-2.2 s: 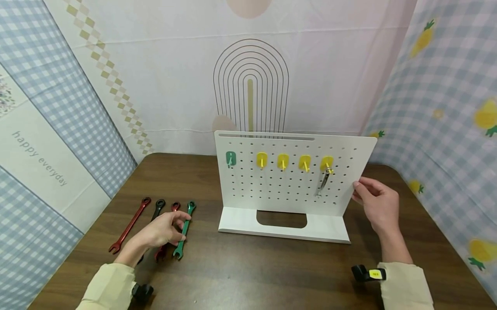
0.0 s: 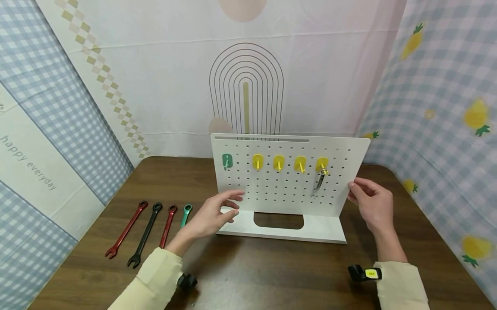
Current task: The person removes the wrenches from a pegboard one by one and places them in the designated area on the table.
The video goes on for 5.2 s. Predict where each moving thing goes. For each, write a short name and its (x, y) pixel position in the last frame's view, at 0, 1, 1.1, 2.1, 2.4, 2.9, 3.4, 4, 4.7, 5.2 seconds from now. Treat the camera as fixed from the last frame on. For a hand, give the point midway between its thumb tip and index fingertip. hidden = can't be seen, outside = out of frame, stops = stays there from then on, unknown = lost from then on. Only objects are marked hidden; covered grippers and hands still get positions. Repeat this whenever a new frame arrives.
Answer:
small silver wrench: (320, 181) (320, 181) (320, 181) (320, 181) (320, 181) (320, 181) (320, 181) (320, 186) (322, 198) (322, 197)
left hand: (243, 203) (274, 199) (278, 199) (301, 198) (305, 198) (315, 197) (322, 194) (326, 192) stops

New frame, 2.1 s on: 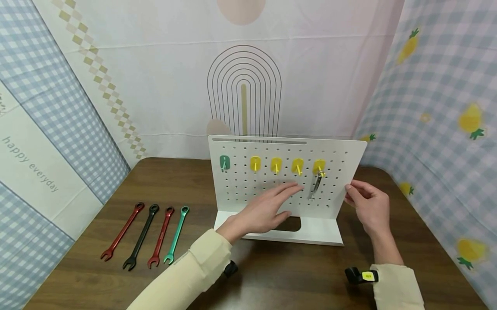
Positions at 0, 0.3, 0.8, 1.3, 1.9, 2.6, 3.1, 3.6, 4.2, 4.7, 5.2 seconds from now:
small silver wrench: (318, 183) (318, 183) (318, 183) (318, 183) (317, 188) (319, 200) (320, 199) (306, 199) (292, 204) (286, 216) (272, 220)
left hand: (298, 200) (302, 200) (312, 199) (319, 196) (323, 194) (325, 197) (324, 195) (311, 194) (297, 201) (290, 214) (276, 216)

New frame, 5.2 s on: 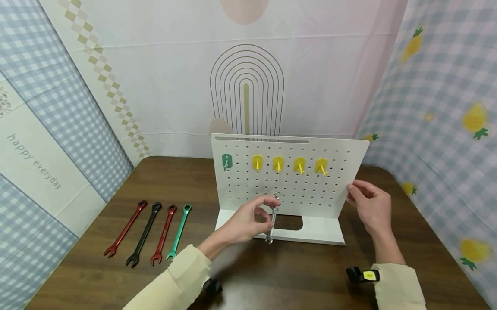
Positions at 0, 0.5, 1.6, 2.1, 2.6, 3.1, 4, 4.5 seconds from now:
small silver wrench: (273, 219) (256, 217) (241, 216) (233, 215) (219, 213) (208, 218) (202, 227) (200, 227)
left hand: (278, 215) (261, 214) (245, 212) (237, 210) (223, 209) (212, 213) (206, 223) (205, 224)

